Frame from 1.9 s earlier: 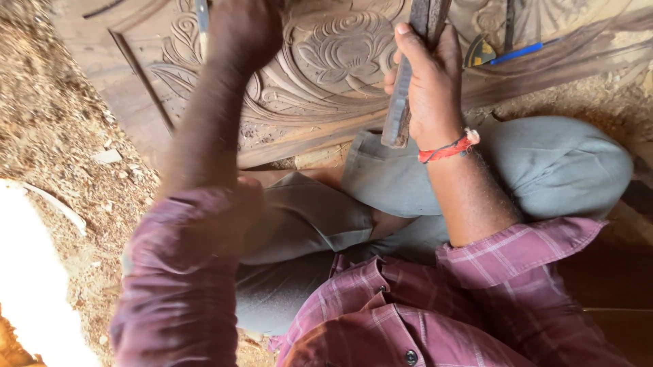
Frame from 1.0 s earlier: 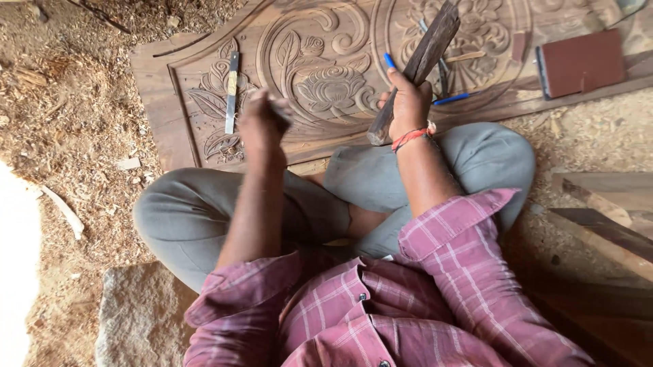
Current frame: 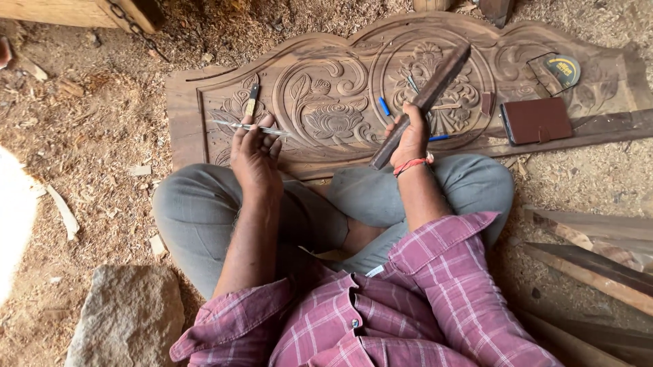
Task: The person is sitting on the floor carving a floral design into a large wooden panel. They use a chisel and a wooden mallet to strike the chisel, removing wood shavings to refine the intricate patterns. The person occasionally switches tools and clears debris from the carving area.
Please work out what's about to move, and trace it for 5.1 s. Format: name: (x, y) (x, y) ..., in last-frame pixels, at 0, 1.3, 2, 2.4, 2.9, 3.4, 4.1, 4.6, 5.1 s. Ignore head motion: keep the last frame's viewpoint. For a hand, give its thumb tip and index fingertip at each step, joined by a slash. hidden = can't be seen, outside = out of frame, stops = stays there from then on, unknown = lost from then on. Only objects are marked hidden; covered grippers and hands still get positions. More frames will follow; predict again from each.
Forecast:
dark wooden mallet stick: (421, 105) (399, 69) (408, 62) (434, 61) (515, 21) (481, 59) (482, 50) (487, 51) (500, 47)
thin metal chisel: (252, 127) (254, 26) (276, 36) (280, 46) (290, 62) (292, 81) (297, 93) (355, 94) (402, 94)
blue pen cap: (385, 106) (385, 106) (385, 106) (385, 106) (385, 106) (385, 106) (385, 106) (385, 106) (395, 98)
left hand: (251, 127)/(248, 115) (261, 35)/(260, 29) (281, 46)/(281, 39) (287, 57)/(284, 51) (292, 71)/(291, 62) (293, 86)/(294, 82) (298, 97)/(299, 94) (311, 90)/(312, 88) (395, 97)/(411, 87)
right hand: (408, 103)/(406, 110) (388, 86)/(390, 94) (394, 79)/(395, 88) (428, 70)/(426, 77) (511, 41)/(509, 36) (478, 66)/(476, 72) (473, 58)/(473, 62) (474, 61)/(475, 64) (481, 63)/(479, 67)

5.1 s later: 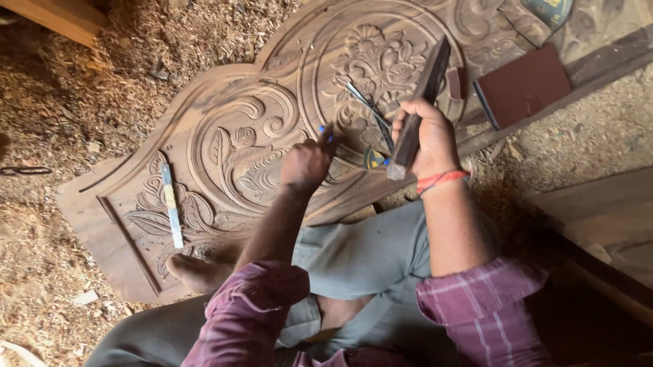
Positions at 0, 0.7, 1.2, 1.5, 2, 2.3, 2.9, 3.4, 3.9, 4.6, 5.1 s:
dark wooden mallet stick: (419, 107) (431, 104) (436, 106) stops
thin metal chisel: (329, 143) (128, 192) hidden hidden hidden hidden hidden hidden hidden hidden hidden
flat chisel with yellow label: (171, 204) (171, 204) (152, 201) (254, 171) (376, 135) (364, 141) (324, 158) stops
blue pen cap: (326, 134) (225, 175) (154, 204) (242, 167) (373, 146) (376, 149) (301, 176) stops
small green and yellow sandpaper piece: (374, 159) (374, 159) (374, 159) (373, 158) (389, 99) (360, 98) (298, 119) (316, 148) (306, 118) (301, 138) (340, 163)
left hand: (321, 150)/(336, 131) (135, 188)/(137, 199) (178, 198)/(157, 205) (257, 171)/(258, 173) (388, 146)/(373, 149) (380, 168)/(372, 154) (110, 180)/(114, 167) (89, 164)/(91, 151) (100, 175)/(103, 162) (113, 169)/(115, 156) (112, 177)/(113, 163)
right hand: (405, 103)/(406, 106) (393, 99)/(404, 87) (436, 111)/(444, 111) (379, 161)/(391, 158) (388, 103)/(395, 94) (362, 106)/(369, 106) (308, 122)/(309, 107) (335, 153)/(328, 144) (318, 109)/(323, 104) (317, 138)/(309, 125) (359, 157)/(352, 151)

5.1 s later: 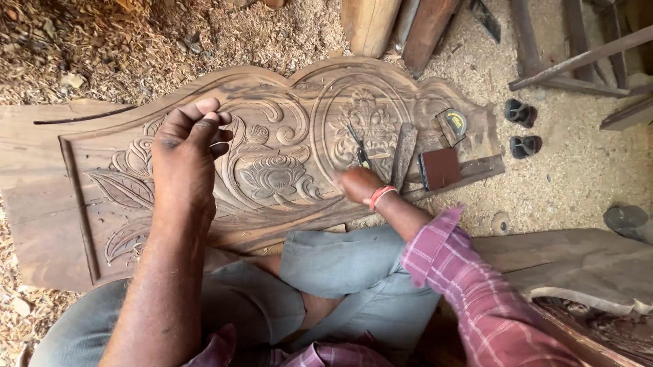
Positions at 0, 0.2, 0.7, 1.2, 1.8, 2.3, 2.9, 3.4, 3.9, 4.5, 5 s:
small green and yellow sandpaper piece: (338, 180) (319, 143) (319, 155) (338, 166) (319, 147) (343, 173) (318, 142) (341, 184) (326, 142) (316, 158) (286, 140)
right hand: (345, 182)/(339, 176) (321, 145)/(325, 139) (321, 165)/(323, 151) (334, 173)/(338, 169) (319, 161)/(321, 147) (343, 182)/(344, 174) (319, 151)/(321, 139) (347, 194)/(342, 183) (321, 152)/(327, 139) (312, 154)/(316, 155) (282, 141)/(290, 139)

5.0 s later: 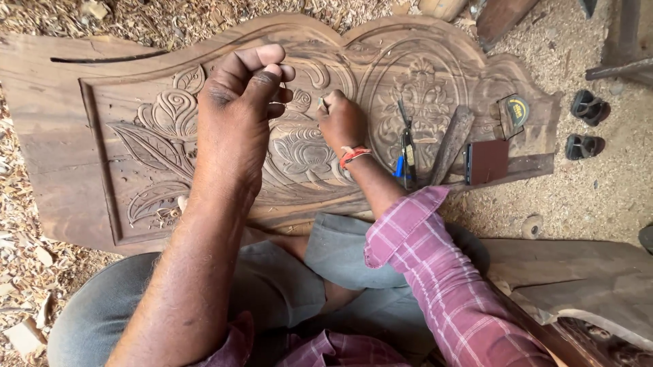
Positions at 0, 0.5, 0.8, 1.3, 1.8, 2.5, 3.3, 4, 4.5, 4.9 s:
small green and yellow sandpaper piece: (321, 104) (328, 114) (375, 105) (300, 75) (295, 73) (288, 71) (270, 141) (271, 128) (272, 118) (278, 123)
left hand: (274, 68)/(280, 52) (263, 66)/(269, 52) (259, 59)/(264, 41) (238, 47)/(241, 27) (237, 34)/(244, 12) (233, 40)/(238, 19) (233, 36)/(239, 23) (232, 28)/(240, 27) (232, 36)/(238, 36) (233, 33)/(240, 35)
right hand: (319, 106)/(327, 104) (344, 122)/(333, 110) (380, 109)/(377, 104) (308, 83)/(300, 74) (287, 76)/(278, 75) (285, 71)/(289, 74) (269, 142)/(270, 138) (249, 110)/(263, 110) (270, 118)/(274, 128) (251, 127)/(254, 120)

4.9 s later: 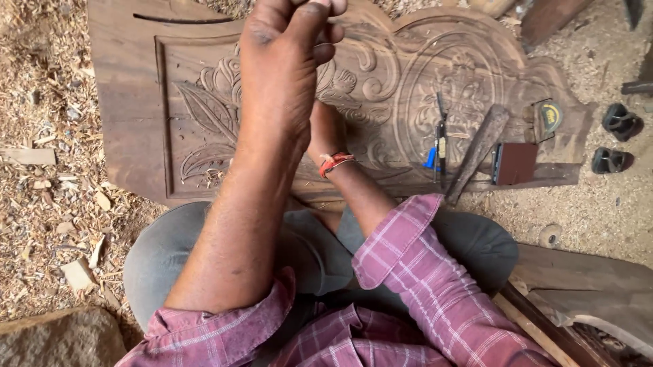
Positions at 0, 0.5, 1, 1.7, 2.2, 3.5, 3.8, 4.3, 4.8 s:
dark wooden mallet stick: (476, 153) (476, 153) (476, 153) (476, 153) (476, 153) (476, 153) (476, 153) (476, 153) (449, 155)
thin metal chisel: hidden hidden hidden hidden hidden hidden hidden (377, 133) (343, 132)
small green and yellow sandpaper piece: (321, 104) (326, 111) (318, 129) (366, 166) (340, 160) (482, 126) stops
left hand: outside/(329, 1) (327, 6)/(331, 5) (331, 1)/(337, 11) (325, 17)/(328, 20) (323, 14)/(328, 13) (321, 197)/(305, 184) (328, 164)/(314, 150) (379, 136)/(373, 141) (340, 139)/(342, 133)
right hand: (295, 103)/(298, 98) (327, 108)/(331, 106) (320, 128)/(321, 125) (371, 173)/(359, 166) (346, 163)/(341, 159) (411, 168)/(417, 167) (430, 165)/(433, 173) (397, 165)/(398, 160) (428, 160)/(436, 167)

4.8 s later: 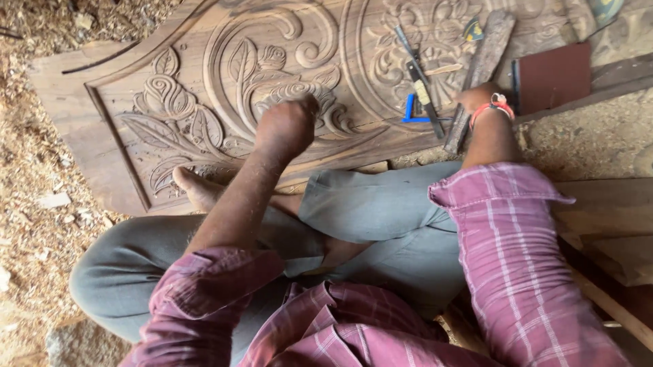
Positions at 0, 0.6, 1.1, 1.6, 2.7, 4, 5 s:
dark wooden mallet stick: (480, 80) (493, 49) (445, 48) (425, 53) (244, 68) (423, 112) (415, 163)
thin metal chisel: (304, 106) (279, 110) (252, 117) (261, 118) (253, 120) (310, 99) (368, 148)
left hand: (302, 115)/(307, 107) (289, 112)/(280, 107) (256, 110)/(248, 106) (267, 123)/(252, 116) (265, 131)/(245, 119) (315, 108)/(321, 96) (389, 141)/(390, 141)
right hand: (454, 96)/(472, 100) (483, 32)/(483, 42) (428, 36)/(437, 29) (399, 38)/(404, 38) (262, 88)/(228, 57) (417, 117)/(414, 109) (394, 171)/(405, 157)

